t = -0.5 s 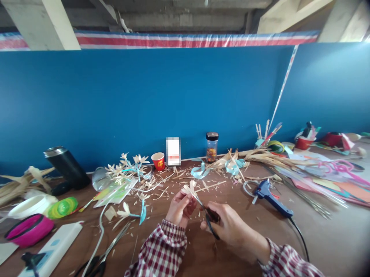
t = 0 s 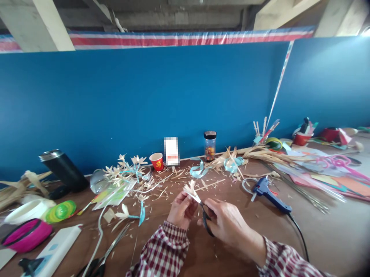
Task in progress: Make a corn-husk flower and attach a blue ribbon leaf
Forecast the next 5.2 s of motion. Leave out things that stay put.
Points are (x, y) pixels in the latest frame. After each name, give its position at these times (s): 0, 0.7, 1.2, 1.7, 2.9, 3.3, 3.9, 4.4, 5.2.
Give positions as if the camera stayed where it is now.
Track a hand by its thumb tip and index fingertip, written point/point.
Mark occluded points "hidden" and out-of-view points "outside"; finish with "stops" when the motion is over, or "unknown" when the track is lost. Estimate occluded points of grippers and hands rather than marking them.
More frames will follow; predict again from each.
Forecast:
corn-husk flower on a thin stem: (191, 189) (191, 189) (190, 190) (189, 190) (187, 190) (184, 188) (185, 187) (189, 189) (201, 192)
small black-handled scissors: (203, 211) (206, 210) (204, 209) (203, 209) (202, 209) (211, 197) (208, 191) (211, 188) (211, 188)
left hand: (193, 196)/(189, 194) (191, 194)/(188, 195) (192, 194)/(189, 194) (192, 194)/(188, 195) (190, 195)/(187, 194) (186, 193)/(185, 192) (186, 191)/(186, 190) (188, 193)/(188, 187) (200, 197)/(200, 193)
right hand: (204, 219)/(211, 215) (209, 215)/(214, 215) (209, 215)/(212, 214) (208, 215)/(210, 214) (205, 214)/(208, 215) (207, 202)/(209, 193) (213, 193)/(214, 195) (202, 191)/(198, 195) (203, 194)/(202, 198)

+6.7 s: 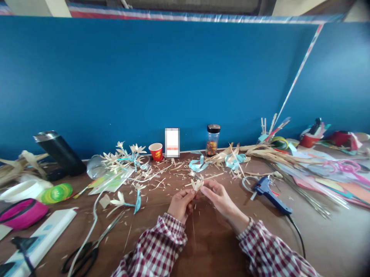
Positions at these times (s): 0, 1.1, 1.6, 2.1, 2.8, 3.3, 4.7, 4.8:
left hand: (198, 190)/(197, 194) (192, 189)/(193, 185) (191, 190)/(192, 188) (194, 193)/(195, 192) (197, 191)/(194, 188) (196, 192)/(194, 190) stops
right hand: (202, 186)/(198, 187) (195, 196)/(195, 197) (195, 198)/(195, 199) (197, 193)/(197, 196) (196, 195)/(195, 194) stops

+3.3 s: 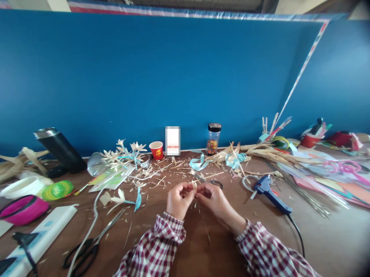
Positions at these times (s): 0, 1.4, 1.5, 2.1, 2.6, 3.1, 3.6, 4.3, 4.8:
corn-husk flower on a thin stem: (194, 185) (193, 186) (193, 186) (194, 186) (197, 184) (195, 188) (195, 188) (194, 194) (197, 181)
left hand: (197, 190)/(194, 189) (197, 189)/(193, 190) (196, 189)/(192, 190) (195, 189)/(195, 190) (201, 199)/(206, 194) (194, 184)/(194, 187) (193, 185)/(193, 189) (194, 188)/(194, 191) (188, 181)/(192, 187)
right hand: (196, 195)/(196, 193) (196, 195)/(195, 193) (196, 195)/(195, 193) (195, 194)/(196, 194) (196, 194)/(198, 193) (197, 193)/(197, 194) (197, 192)/(198, 196) (197, 195)/(198, 199) (199, 187)/(200, 190)

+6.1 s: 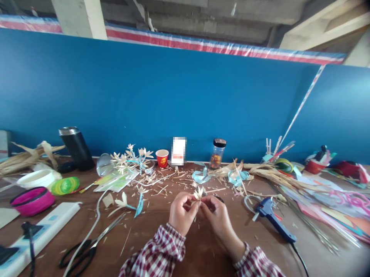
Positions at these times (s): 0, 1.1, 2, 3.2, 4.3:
left hand: (199, 201)/(198, 201) (198, 200)/(199, 202) (194, 203)/(197, 203) (201, 202)/(201, 201) (200, 205)/(198, 209)
right hand: (200, 202)/(200, 204) (198, 203)/(199, 206) (197, 206)/(197, 208) (201, 203)/(203, 204) (202, 203)/(207, 199)

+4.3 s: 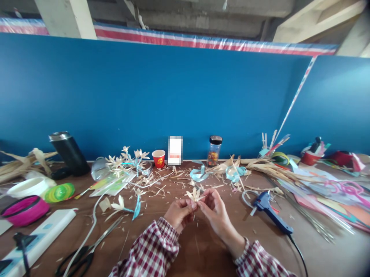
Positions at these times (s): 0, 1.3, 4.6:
corn-husk flower on a thin stem: (194, 195) (184, 190) (156, 205)
long light-blue ribbon: (198, 175) (198, 175) (211, 234)
left hand: (197, 204)/(195, 208) (187, 197)/(186, 198) (159, 214)/(159, 210)
right hand: (199, 202)/(204, 197) (281, 254)/(265, 231) (203, 177)/(200, 178)

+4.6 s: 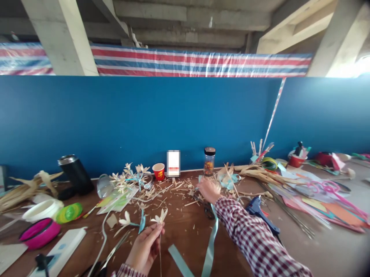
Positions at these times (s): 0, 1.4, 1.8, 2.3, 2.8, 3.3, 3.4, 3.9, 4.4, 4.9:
corn-husk flower on a thin stem: (160, 218) (188, 199) stops
long light-blue ribbon: (212, 240) (200, 246) (200, 249) (199, 250) (199, 249) (197, 250) stops
left hand: (164, 225)/(163, 222) (188, 206)/(188, 204) (187, 206)/(187, 204) (188, 206)/(187, 205) (188, 204)/(188, 205) (187, 204)/(186, 206) stops
right hand: (201, 187)/(199, 189) (190, 204)/(189, 207) (190, 205)/(191, 205) (192, 204)/(193, 205) (191, 205)/(189, 208) (188, 207)/(187, 205) stops

